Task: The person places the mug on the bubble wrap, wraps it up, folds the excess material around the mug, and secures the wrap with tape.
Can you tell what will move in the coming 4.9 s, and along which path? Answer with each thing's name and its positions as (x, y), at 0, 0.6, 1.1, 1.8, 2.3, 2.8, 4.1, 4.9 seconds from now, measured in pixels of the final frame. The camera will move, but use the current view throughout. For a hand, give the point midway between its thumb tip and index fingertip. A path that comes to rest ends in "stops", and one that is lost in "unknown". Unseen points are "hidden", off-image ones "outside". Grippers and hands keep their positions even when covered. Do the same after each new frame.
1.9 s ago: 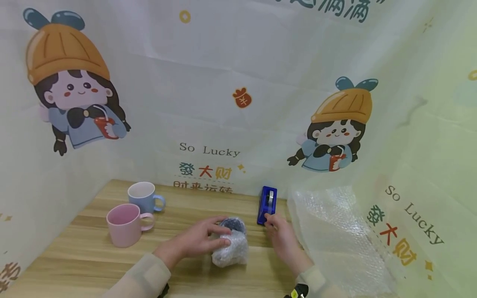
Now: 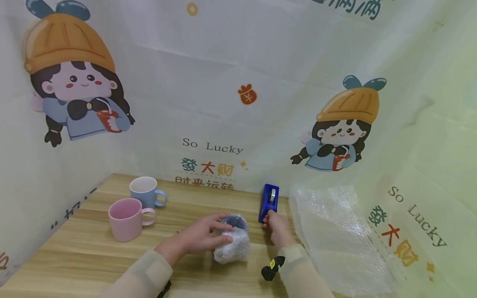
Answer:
strip of clear tape: hidden hidden (264, 224) (257, 218) (235, 218) (235, 219) (233, 225) (233, 225)
right hand: (260, 211) (260, 214) (255, 219) (252, 205) (233, 200) (232, 196) (230, 205) (230, 209)

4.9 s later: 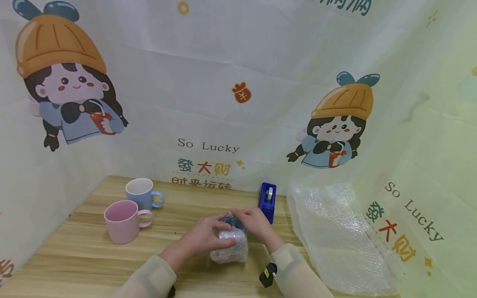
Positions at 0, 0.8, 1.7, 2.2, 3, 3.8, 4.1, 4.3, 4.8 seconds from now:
dark mug wrapped in bubble wrap: (229, 240) (230, 240) (231, 236) (229, 233) (235, 214) (237, 193) (239, 192) (239, 192) (236, 195)
left hand: (230, 230) (231, 230) (222, 225) (214, 219) (218, 210) (223, 199) (225, 201) stops
right hand: (227, 209) (228, 210) (225, 240) (234, 230) (248, 211) (243, 195) (247, 192) (248, 191) (257, 193)

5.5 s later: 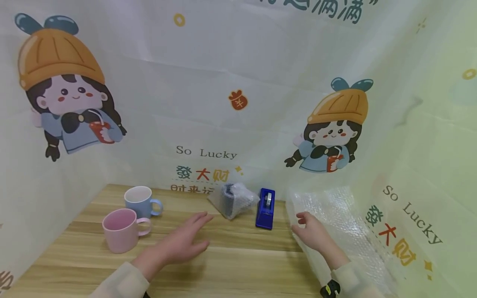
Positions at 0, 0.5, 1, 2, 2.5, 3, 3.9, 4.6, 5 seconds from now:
bubble wrap sheet: (336, 241) (336, 241) (318, 235) (269, 221) (223, 257) (218, 261) (212, 263) stops
left hand: (208, 222) (200, 229) (201, 234) (190, 211) (192, 227) (183, 266) (184, 268) (170, 220) (136, 207)
right hand: (285, 216) (296, 235) unknown

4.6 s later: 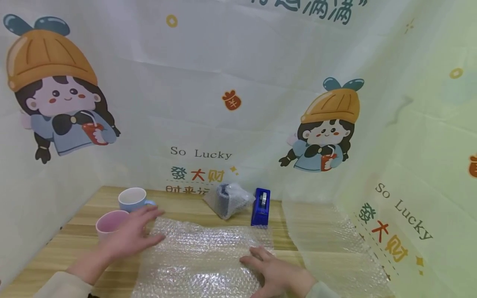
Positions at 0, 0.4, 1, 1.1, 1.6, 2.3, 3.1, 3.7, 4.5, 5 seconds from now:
pink mug: (113, 227) (116, 232) (117, 233) (117, 233) (117, 232) (186, 229) (215, 250) stops
left hand: (165, 221) (130, 209) (122, 215) (122, 216) (122, 214) (187, 217) (215, 237) stops
right hand: (238, 269) (238, 269) (238, 269) (238, 268) (238, 265) (237, 266) (238, 266) (238, 265) (238, 266) (249, 236)

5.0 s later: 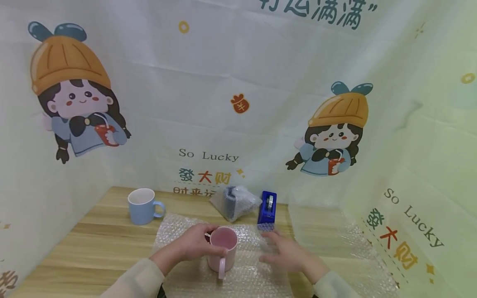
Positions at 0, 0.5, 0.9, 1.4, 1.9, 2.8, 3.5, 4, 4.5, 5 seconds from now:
left hand: (222, 236) (221, 236) (221, 237) (222, 237) (222, 238) (192, 215) (172, 221) (185, 212) (211, 221) (214, 232)
right hand: (255, 238) (265, 234) (254, 230) (227, 237) (227, 233) (228, 238) stops

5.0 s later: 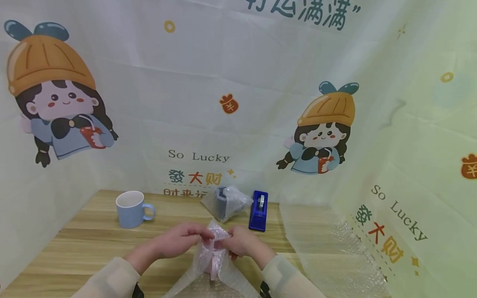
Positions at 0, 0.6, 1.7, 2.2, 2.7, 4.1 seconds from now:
bubble wrap sheet: (212, 267) (213, 267) (214, 266) (218, 267) (223, 266) (225, 261)
left hand: (205, 234) (203, 244) (205, 246) (206, 245) (207, 245) (211, 244)
right hand: (217, 239) (220, 239) (221, 238) (223, 236) (220, 232) (214, 285)

